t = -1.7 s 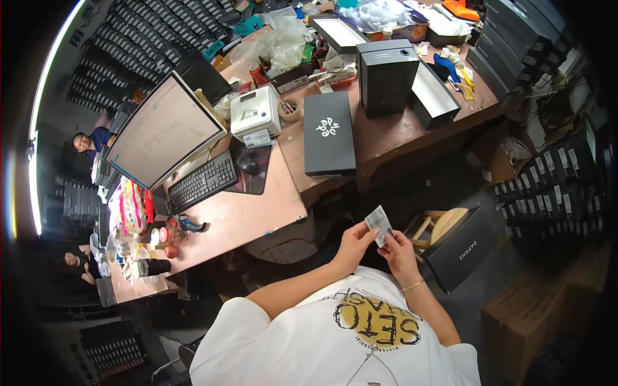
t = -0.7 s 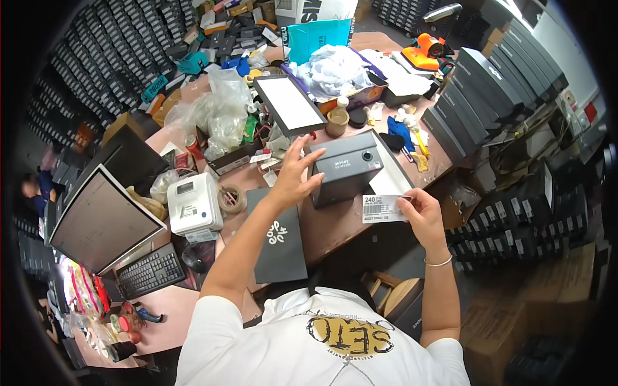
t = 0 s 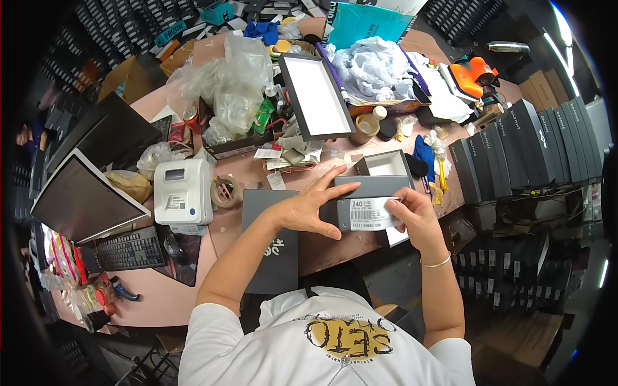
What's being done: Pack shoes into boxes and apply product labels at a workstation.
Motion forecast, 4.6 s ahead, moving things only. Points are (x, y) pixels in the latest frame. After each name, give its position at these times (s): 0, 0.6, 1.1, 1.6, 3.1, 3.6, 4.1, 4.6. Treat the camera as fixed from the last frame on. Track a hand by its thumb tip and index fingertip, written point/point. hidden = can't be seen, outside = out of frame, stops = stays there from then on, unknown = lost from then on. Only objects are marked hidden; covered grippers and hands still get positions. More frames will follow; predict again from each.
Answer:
white barcode label (240): (374, 213) (372, 214) (368, 216) (354, 212) (520, 123) (538, 152) hidden hidden
closed dark gray shoebox: (369, 201) (370, 202) (371, 202) (362, 201) (528, 90) (542, 129) hidden hidden
gray shoebox base with white interior: (386, 169) (386, 169) (386, 169) (386, 169) (386, 169) (386, 169) (396, 200) (336, 250)
left hand: (339, 243)/(357, 186) (336, 197)/(349, 174) (344, 214)/(349, 176) (339, 212)/(342, 173) (553, 111)/(538, 98) (420, 196)/(427, 175) (266, 261)/(248, 245) (257, 258)/(253, 256)
right hand: (387, 202)/(390, 207) (382, 205)/(386, 209) (379, 207)/(385, 210) (385, 208)/(415, 188) (459, 253)/(456, 242) (431, 239)/(430, 233) (405, 217)/(409, 213) (317, 243)/(323, 230)

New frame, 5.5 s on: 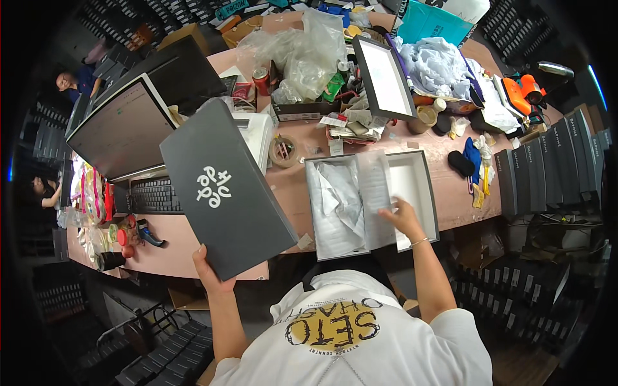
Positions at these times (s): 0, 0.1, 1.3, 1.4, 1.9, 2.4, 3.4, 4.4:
gray shoebox base with white interior: (410, 198) (410, 198) (410, 198) (410, 198) (410, 198) (410, 198) (410, 198) (426, 188)
gray shoebox lid with white logo: (224, 188) (232, 190) (250, 191) (247, 190) (279, 176) (336, 201) (311, 214) (301, 217)
white fabric shoe bag: (338, 198) (338, 198) (345, 193) (375, 191) (385, 194) stops
white foam wrapping sheet: (375, 198) (371, 200) (343, 243) (368, 251) (388, 227) (434, 216) (434, 216) (441, 192)
left hand: (201, 245)/(212, 229) (206, 245)/(217, 228) (228, 243)/(229, 230) (227, 239)/(228, 227) (252, 226)/(253, 212) (312, 225)/(309, 230) (298, 246)/(286, 229) (396, 200)/(373, 187)
right hand: (379, 207)/(392, 190) (377, 211)/(379, 205) (349, 219)/(358, 199) (377, 220)/(385, 196) (380, 222)/(388, 207) (354, 223)/(369, 204) (338, 235)/(346, 221) (413, 173)/(409, 161)

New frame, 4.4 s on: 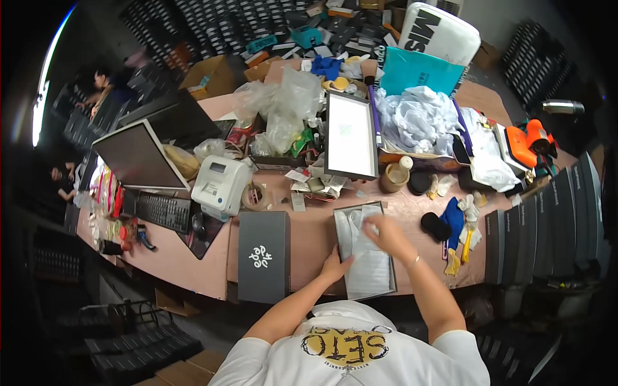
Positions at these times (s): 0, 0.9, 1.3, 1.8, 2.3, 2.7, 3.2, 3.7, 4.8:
gray shoebox base with white interior: (365, 251) (321, 250) stops
white fabric shoe bag: (357, 230) (329, 237) (318, 229) (278, 232) (275, 262) (277, 267) (293, 227) (270, 231) (287, 232)
black shoe: hidden hidden hidden hidden (287, 234) (299, 270) (296, 266) (308, 268) (300, 267)
left hand: (352, 256)/(335, 241) (330, 279)/(330, 264) (310, 259)/(323, 254) (259, 255)/(288, 252) (266, 267)/(274, 257) (260, 255)/(262, 248) (282, 262)/(278, 246) (272, 242)/(273, 233) (257, 238)/(262, 234)
right hand: (360, 234)/(360, 220) (336, 241)/(335, 226) (323, 242)/(319, 217) (295, 276)/(302, 274) (285, 254)/(276, 222) (310, 283)/(300, 259) (293, 281)/(300, 259) (334, 268)/(315, 273) (299, 267)/(294, 257)

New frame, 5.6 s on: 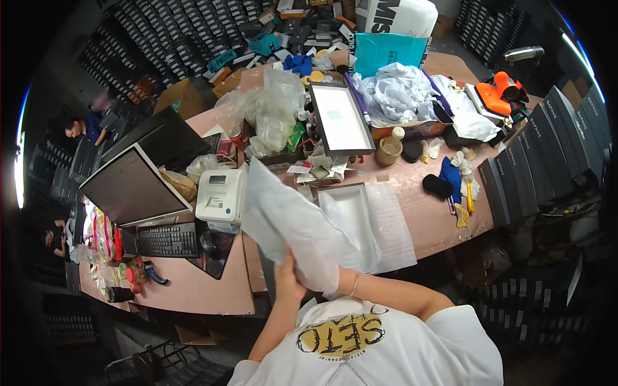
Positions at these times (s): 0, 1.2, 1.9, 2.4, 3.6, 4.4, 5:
gray shoebox base with white interior: (349, 224) (349, 224) (349, 224) (332, 232) (351, 248) (344, 219) (347, 223)
gray shoebox lid with white logo: (341, 118) (341, 118) (342, 114) (382, 220) (352, 242) (345, 197) (350, 203)
white fabric shoe bag: (290, 227) (347, 220) hidden hidden hidden hidden hidden
white foam wrapping sheet: (390, 225) (382, 225) (351, 232) (342, 224) hidden hidden hidden
left hand: (290, 251)/(287, 241) (362, 238)/(346, 221) (340, 256)/(338, 238) (339, 248)/(330, 227) (337, 268)/(330, 260) (231, 238)/(234, 236) (239, 220)/(243, 220)
right hand: (294, 268)/(290, 255) (387, 250)/(387, 231) (322, 137)/(325, 114) (407, 245)/(409, 233) (378, 262)/(376, 253) (384, 181)/(395, 168) (391, 186)/(400, 183)

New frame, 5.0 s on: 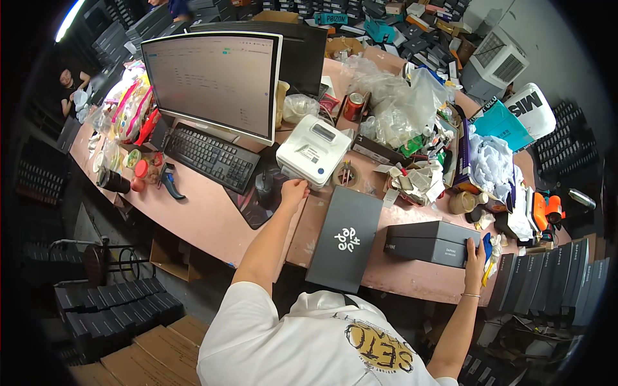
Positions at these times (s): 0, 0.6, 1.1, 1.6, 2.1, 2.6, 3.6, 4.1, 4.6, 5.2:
gray shoebox base with white interior: (430, 248) (430, 249) (435, 248) (435, 248) (435, 248) (435, 248) (438, 247) (432, 246) (410, 249) (437, 269)
gray shoebox lid with white logo: (434, 232) (433, 231) (440, 231) (440, 231) (440, 231) (440, 231) (444, 229) (440, 228) (416, 227) (449, 228)
white barcode label (235): (297, 179) (296, 179) (278, 197) (387, 291) (478, 270) (455, 257) (447, 251) (441, 250) (412, 256) (392, 287)
left hand: (305, 180)/(308, 183) (304, 181)/(308, 181) (273, 205)/(274, 209) (364, 294)/(357, 304) (415, 259)/(426, 243) (434, 269)/(433, 252) (431, 258)/(440, 225) (424, 250)/(437, 223) (404, 216)/(410, 205) (423, 241)/(433, 241)
right hand: (471, 238)/(471, 237) (471, 238)/(471, 239) (483, 240)/(489, 229) (400, 295)/(405, 259) (488, 270)/(488, 268) (466, 259)/(470, 255) (455, 248)/(456, 247) (446, 251)/(455, 244) (438, 255)/(456, 239) (406, 340)/(413, 339)

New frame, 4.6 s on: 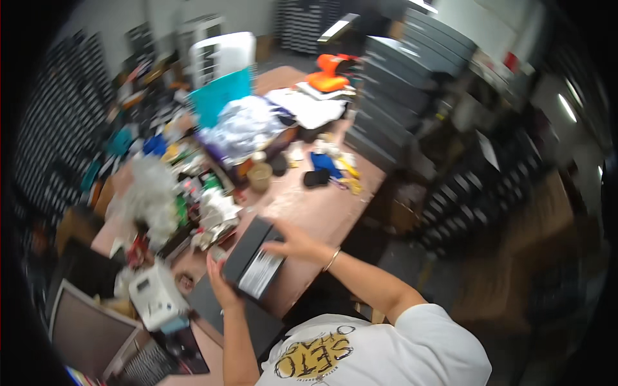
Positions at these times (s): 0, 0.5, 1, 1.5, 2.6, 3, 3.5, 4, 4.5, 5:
gray shoebox base with white interior: (261, 265) (292, 247) (369, 91) hidden hidden hidden hidden hidden hidden hidden
gray shoebox lid with white logo: (245, 249) (256, 220) (346, 36) hidden hidden hidden hidden hidden hidden hidden
gray shoebox lid with white logo: (224, 311) (224, 311) (224, 311) (224, 311) (224, 311) (224, 311) hidden hidden hidden (518, 302)
white barcode label (235): (260, 273) (286, 302) (380, 115) hidden hidden hidden hidden hidden hidden hidden
large dark DAPHNE shoebox: hidden (421, 313) (412, 320) (419, 324) (409, 334) (351, 320) (244, 327) (349, 338) (498, 308) (544, 256)
left hand: (220, 266)/(218, 250) (235, 270)/(249, 252) (347, 70)/(357, 65) (437, 67)/(443, 57) (375, 336)/(363, 325) (341, 359)/(316, 337) (221, 333)/(218, 318) (302, 336)/(312, 327) (472, 311)/(470, 312) (526, 252)/(522, 252)
right hand: (266, 251)/(266, 220) (369, 286)/(373, 276) (378, 334)/(388, 318) (376, 322)/(388, 316) (414, 362)/(401, 356) (391, 328)/(381, 321) (268, 297)/(267, 293) (361, 332)/(354, 325) (492, 333)/(486, 324) unknown

